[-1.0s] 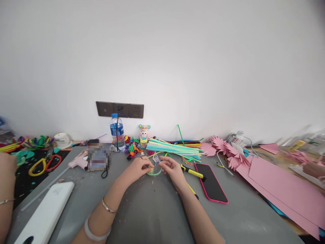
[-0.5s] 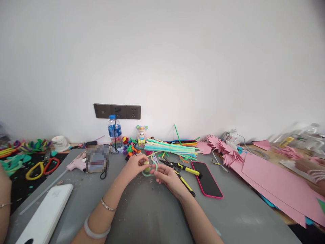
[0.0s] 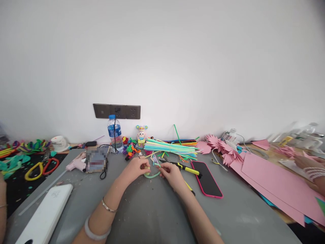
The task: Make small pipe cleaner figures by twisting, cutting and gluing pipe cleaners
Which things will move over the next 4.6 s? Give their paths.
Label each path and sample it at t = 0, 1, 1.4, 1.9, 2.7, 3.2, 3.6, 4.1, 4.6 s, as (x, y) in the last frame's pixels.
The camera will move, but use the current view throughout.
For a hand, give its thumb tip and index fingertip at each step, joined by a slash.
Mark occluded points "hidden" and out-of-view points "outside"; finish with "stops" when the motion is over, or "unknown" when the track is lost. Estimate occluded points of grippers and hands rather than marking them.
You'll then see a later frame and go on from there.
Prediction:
left hand: (151, 170)/(149, 170) (148, 170)/(148, 169) (148, 170)/(149, 170) (149, 169)/(149, 172) (145, 168)/(149, 170) (145, 169)/(148, 171) (148, 172)/(148, 173) (145, 171)/(146, 173) (146, 170)/(145, 171)
right hand: (157, 167)/(156, 170) (155, 164)/(152, 162) (155, 163)/(156, 163) (150, 160)/(151, 160) (145, 160)/(149, 159) (145, 159)/(150, 159) (147, 157)/(149, 158) (149, 157)/(151, 159) (155, 154)/(155, 158)

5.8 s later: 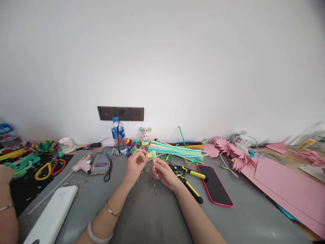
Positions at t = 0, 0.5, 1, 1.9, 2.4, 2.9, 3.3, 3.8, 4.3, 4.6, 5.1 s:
left hand: (148, 157)/(143, 163) (151, 160)/(153, 163) (153, 159)/(149, 153) (154, 161)/(149, 159) (153, 159)/(145, 161) (154, 161)/(145, 162) (148, 154)/(140, 158) (153, 159)/(142, 164) (154, 160)/(143, 163) (156, 162)/(146, 165) (152, 158)/(149, 158)
right hand: (154, 162)/(155, 166) (154, 162)/(155, 166) (155, 162)/(154, 164) (156, 162)/(155, 167) (157, 160)/(155, 157) (158, 159)/(158, 161) (170, 153)/(170, 155) (154, 161)/(155, 166) (157, 159)/(159, 165) (160, 157)/(163, 163) (155, 160)/(159, 166)

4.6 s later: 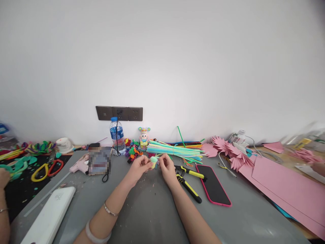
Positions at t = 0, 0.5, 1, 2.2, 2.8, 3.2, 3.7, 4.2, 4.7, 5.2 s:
left hand: (154, 162)/(144, 165) (151, 158)/(147, 158) (151, 159)/(150, 157) (151, 160)/(150, 157) (150, 160)/(145, 159) (150, 158)/(144, 159) (155, 165)/(148, 164) (148, 166)/(146, 162) (150, 167)/(148, 165) (148, 161)/(146, 159)
right hand: (158, 157)/(161, 163) (154, 161)/(158, 166) (153, 160)/(156, 166) (151, 163)/(155, 168) (150, 163)/(153, 168) (150, 167)/(150, 158) (151, 165)/(152, 161) (149, 167)/(147, 162) (150, 169)/(151, 166) (151, 165)/(153, 158)

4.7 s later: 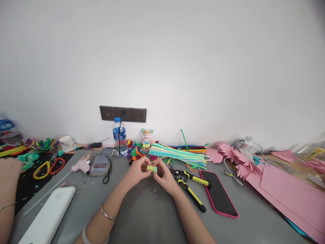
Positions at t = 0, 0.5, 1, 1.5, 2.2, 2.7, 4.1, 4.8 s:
yellow and mint green pipe cleaner figure: (152, 169) (149, 164) (149, 161) (150, 159) (153, 161) (158, 174) (154, 164) (154, 165)
left hand: (152, 171)/(150, 168) (150, 164)/(148, 162) (151, 161)/(149, 161) (150, 160)/(146, 160) (153, 161)/(150, 160) (159, 171)/(158, 173) (155, 163)/(157, 164) (154, 165)/(154, 165)
right hand: (152, 173)/(153, 169) (153, 169)/(155, 161) (154, 167)/(151, 170) (153, 168)/(152, 172) (158, 164)/(158, 166) (159, 162)/(160, 163) stops

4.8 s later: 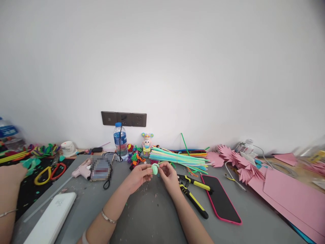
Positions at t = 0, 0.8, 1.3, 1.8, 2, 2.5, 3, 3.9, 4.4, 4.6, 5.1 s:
right hand: (158, 168)/(160, 168) (154, 173)/(155, 168) (154, 172)/(156, 169) (156, 173)/(156, 169) (156, 173)/(156, 169) (157, 171)/(157, 170) (156, 171)/(158, 166) (156, 170)/(161, 160) (152, 176)/(153, 175) (153, 175)/(153, 175) (156, 173)/(158, 174)

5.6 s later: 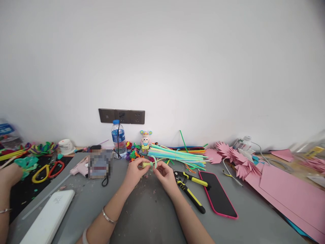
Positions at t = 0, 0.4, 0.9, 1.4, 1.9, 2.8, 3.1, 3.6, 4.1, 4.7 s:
yellow and mint green pipe cleaner figure: (149, 164) (154, 172) (155, 172) (154, 171) (150, 163) (154, 170) (154, 168) (151, 164) (149, 163) (151, 165)
left hand: (151, 166)/(150, 164) (154, 174)/(156, 172) (156, 174)/(156, 171) (155, 171)/(154, 167) (150, 162)/(150, 162) (153, 164)/(153, 170) (153, 164)/(154, 168) (154, 165)/(153, 165) (152, 162)/(149, 166) (152, 167)/(152, 166)
right hand: (153, 168)/(155, 169) (156, 167)/(157, 169) (159, 163)/(158, 167) (158, 165)/(159, 165) (161, 161)/(160, 161) (159, 163)/(158, 165) (158, 163)/(158, 166) (155, 165)/(157, 169) (154, 166)/(156, 171) (152, 170)/(155, 177)

